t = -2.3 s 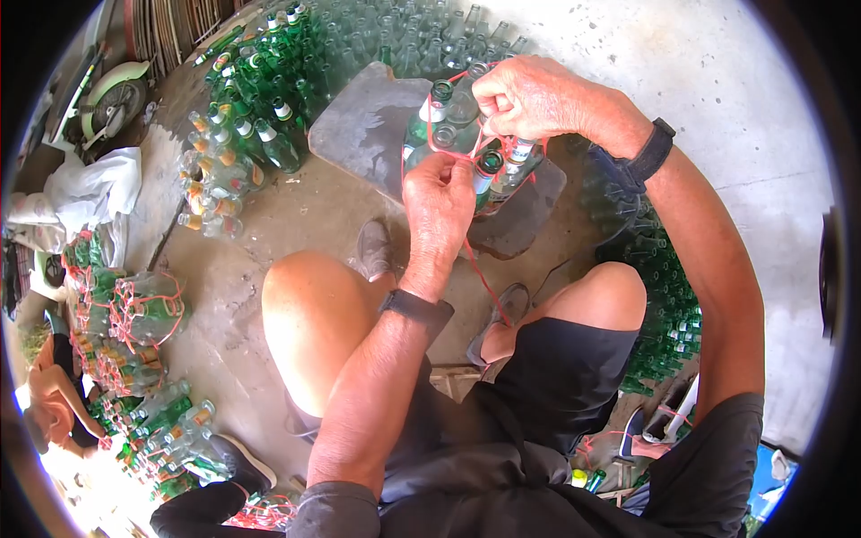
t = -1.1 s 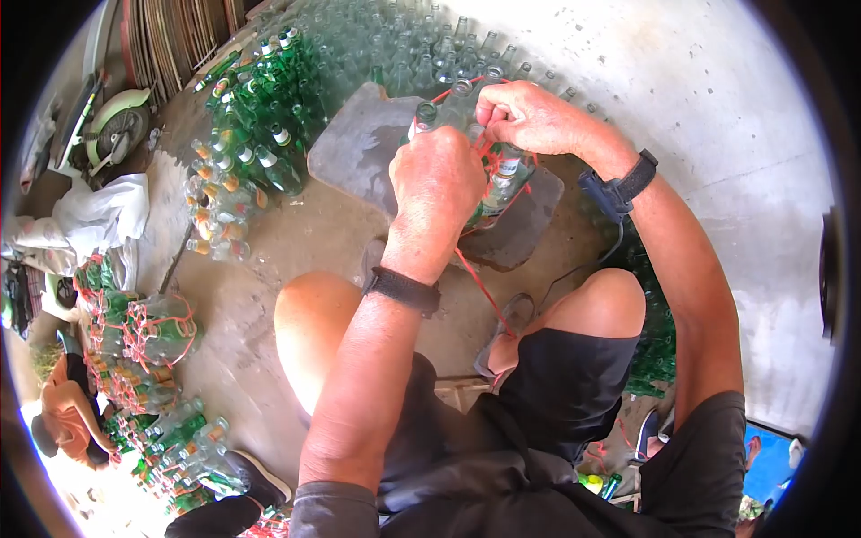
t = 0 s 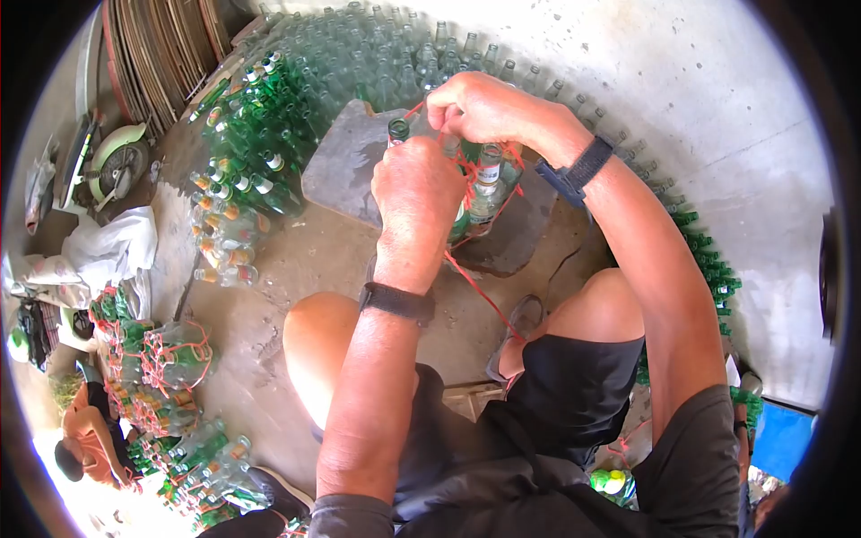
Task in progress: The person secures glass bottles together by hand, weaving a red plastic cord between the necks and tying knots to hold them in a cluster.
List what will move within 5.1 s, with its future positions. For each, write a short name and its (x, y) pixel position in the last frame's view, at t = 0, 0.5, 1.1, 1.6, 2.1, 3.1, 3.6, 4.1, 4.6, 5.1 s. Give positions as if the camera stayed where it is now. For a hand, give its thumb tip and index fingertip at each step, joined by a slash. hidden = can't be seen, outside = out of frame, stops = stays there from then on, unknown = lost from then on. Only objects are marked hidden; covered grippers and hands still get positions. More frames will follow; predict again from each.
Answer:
cluster of green and clear glass bottles: (452, 159) (452, 159) (452, 159) (453, 162) (457, 154) (457, 157) (455, 151) (469, 153) stops
red plastic cord: (463, 159) (462, 163) (437, 178) (436, 182) (436, 180) (433, 183) (436, 184) (493, 176) (499, 175) (492, 174)
left hand: (438, 162)/(427, 169) (433, 169)/(426, 173) (424, 196)/(417, 190) (422, 198)/(417, 196) (416, 196)/(412, 199) (412, 186)/(410, 167) (419, 184)/(411, 169) (483, 181)/(474, 186) (491, 174)/(481, 174) (482, 170)/(466, 171)
right hand: (451, 123)/(441, 123) (455, 142)/(451, 136) (456, 143)/(452, 139) (455, 195)/(464, 155) (455, 204)/(467, 168) (468, 212)/(500, 156) (455, 212)/(490, 142) (519, 181)/(509, 126) stops

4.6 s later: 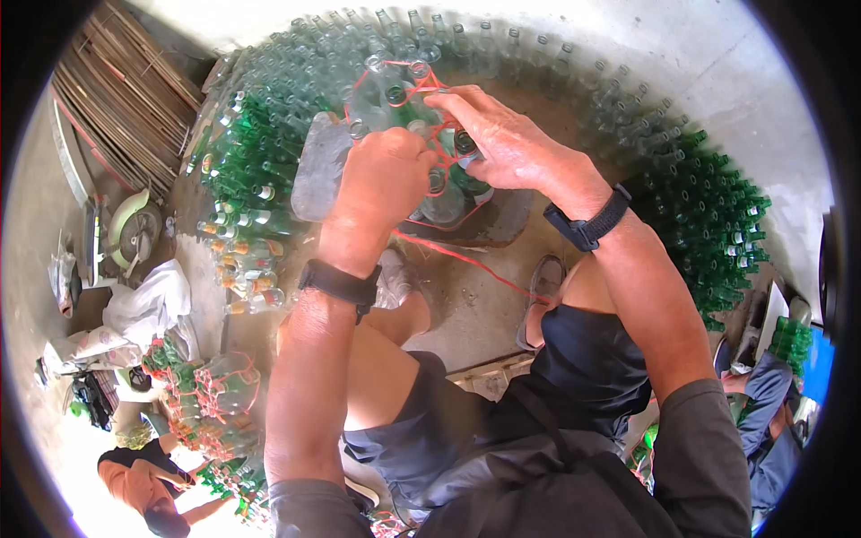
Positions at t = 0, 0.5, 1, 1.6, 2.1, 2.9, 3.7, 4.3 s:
cluster of green and clear glass bottles: (417, 137) (415, 138) (413, 140) (413, 142) (410, 141) (397, 146) stops
red plastic cord: (441, 153) (436, 154) (427, 165) (417, 185) (409, 187) (402, 183) stops
left hand: (430, 155)/(424, 157) (424, 153)/(410, 159) (410, 183)/(404, 190) (410, 196)/(410, 192) (395, 200)/(391, 200) (404, 186)/(403, 196) (408, 174)/(420, 199) (407, 178)/(419, 193)
right hand: (474, 154)/(432, 102) (475, 156)/(433, 102) (466, 151)/(433, 107) (474, 157)/(432, 106) (472, 161)/(429, 104) (414, 174)/(415, 179) (428, 173)/(419, 178) (424, 170)/(408, 172)

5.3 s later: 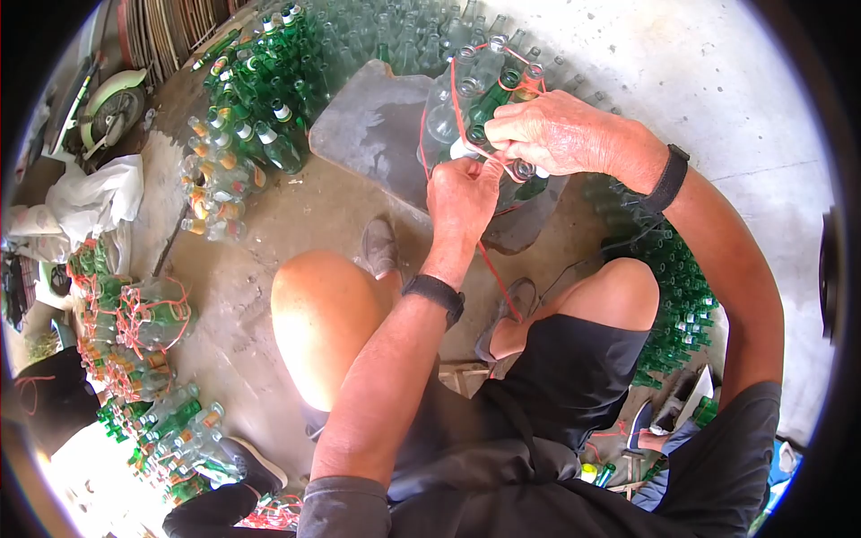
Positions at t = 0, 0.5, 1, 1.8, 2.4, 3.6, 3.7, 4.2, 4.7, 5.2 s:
red plastic cord: (495, 159) (500, 164) (492, 156) (493, 156) (496, 156) (509, 135) stops
left hand: (501, 155)/(485, 180) (496, 177)/(483, 188) (482, 160)/(475, 173) (491, 159)/(480, 171) (492, 163)/(485, 180) (503, 140)/(494, 129) (506, 140)/(498, 133) stops
right hand: (515, 148)/(520, 146) (513, 146)/(527, 141) (515, 141)/(532, 129) (515, 148)/(540, 130) (509, 144)/(537, 128) (519, 133)/(517, 118) (521, 132)/(517, 116) (528, 129)/(529, 124) (530, 119)/(524, 118) (514, 109)/(517, 112)

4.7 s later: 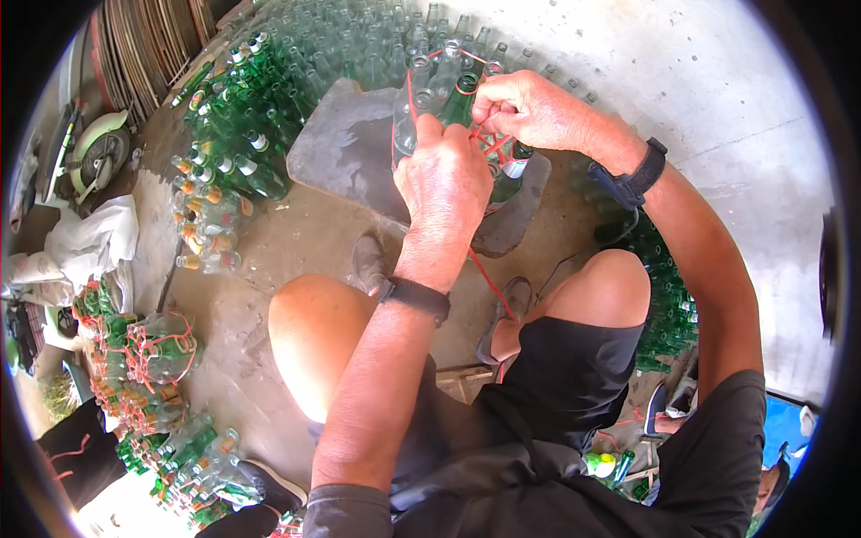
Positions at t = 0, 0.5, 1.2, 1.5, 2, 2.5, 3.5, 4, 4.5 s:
red plastic cord: (479, 137) (472, 137) (470, 148) (484, 132) (490, 134) (487, 143) (456, 163) (450, 165) (441, 166)
left hand: (469, 145)/(462, 147) (467, 152)/(459, 143) (459, 175)/(457, 167) (472, 138)/(464, 134) (462, 135)/(448, 144) (461, 134)/(445, 139) (434, 182)/(424, 189) (414, 186)/(411, 191) (412, 182)/(404, 182)
right hand: (491, 121)/(485, 120) (472, 114)/(475, 116) (487, 113)/(494, 106) (481, 108)/(482, 107) (480, 107)/(480, 110) (493, 113)/(475, 113) (503, 111)/(479, 120) (497, 114)/(487, 100) (468, 178)/(480, 163)

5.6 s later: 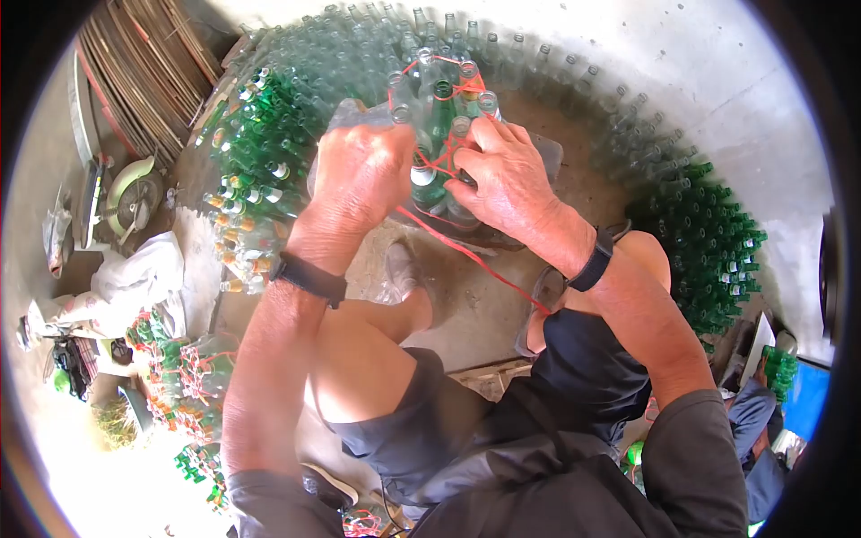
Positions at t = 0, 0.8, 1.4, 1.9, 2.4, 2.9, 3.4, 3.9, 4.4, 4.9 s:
red plastic cord: (428, 161) (432, 164) (441, 172) (467, 167) (464, 173) (465, 172) (453, 168) stops
left hand: (409, 148)/(398, 150) (409, 140)/(403, 136) (421, 156)/(414, 159) (469, 172)/(463, 178) (455, 187)/(452, 184) (455, 182)/(453, 180) (451, 174)/(444, 184) stops
right hand: (459, 183)/(462, 169) (462, 189)/(464, 171) (491, 175)/(495, 163) (527, 145)/(518, 134) (528, 147)/(514, 132) (503, 154)/(482, 153) (486, 157)/(460, 166) (483, 157)/(461, 173) (488, 157)/(465, 173) (474, 155)/(472, 154)

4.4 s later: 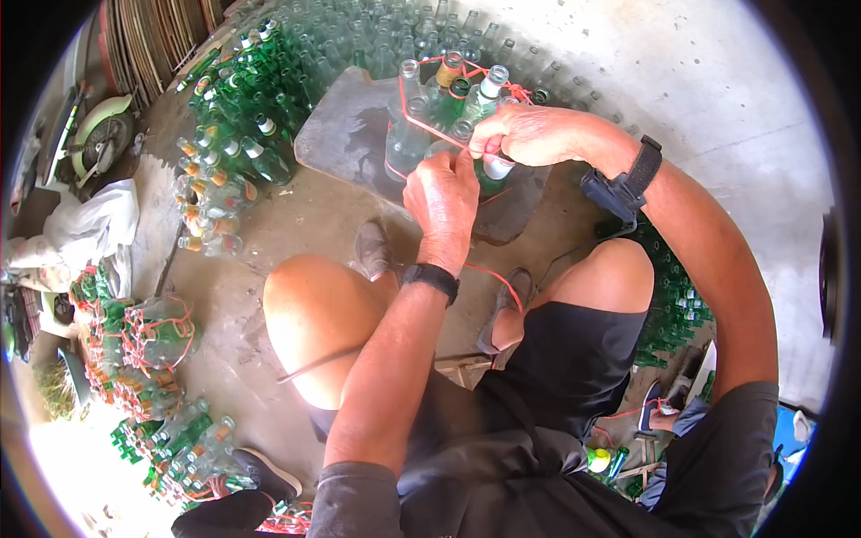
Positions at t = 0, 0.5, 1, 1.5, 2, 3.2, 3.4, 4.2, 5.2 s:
red plastic cord: (468, 149) (473, 146) (477, 143) (496, 146) (500, 145) (503, 134) (505, 130) (524, 126) (517, 121)
left hand: (467, 151)/(456, 167) (470, 151)/(458, 171) (471, 149)/(464, 161) (489, 151)/(480, 161) (488, 152)/(488, 152) (498, 150)/(488, 157) (494, 142)/(486, 144) (501, 120)/(494, 120) (501, 110)/(490, 115)
right hand: (512, 147)/(484, 157) (500, 141)/(498, 140) (520, 119)/(515, 111) (515, 134)/(529, 119) (524, 117)/(532, 103) (526, 103)/(533, 101) (524, 105)/(531, 102) (523, 104)/(522, 97) (519, 107)/(522, 94)

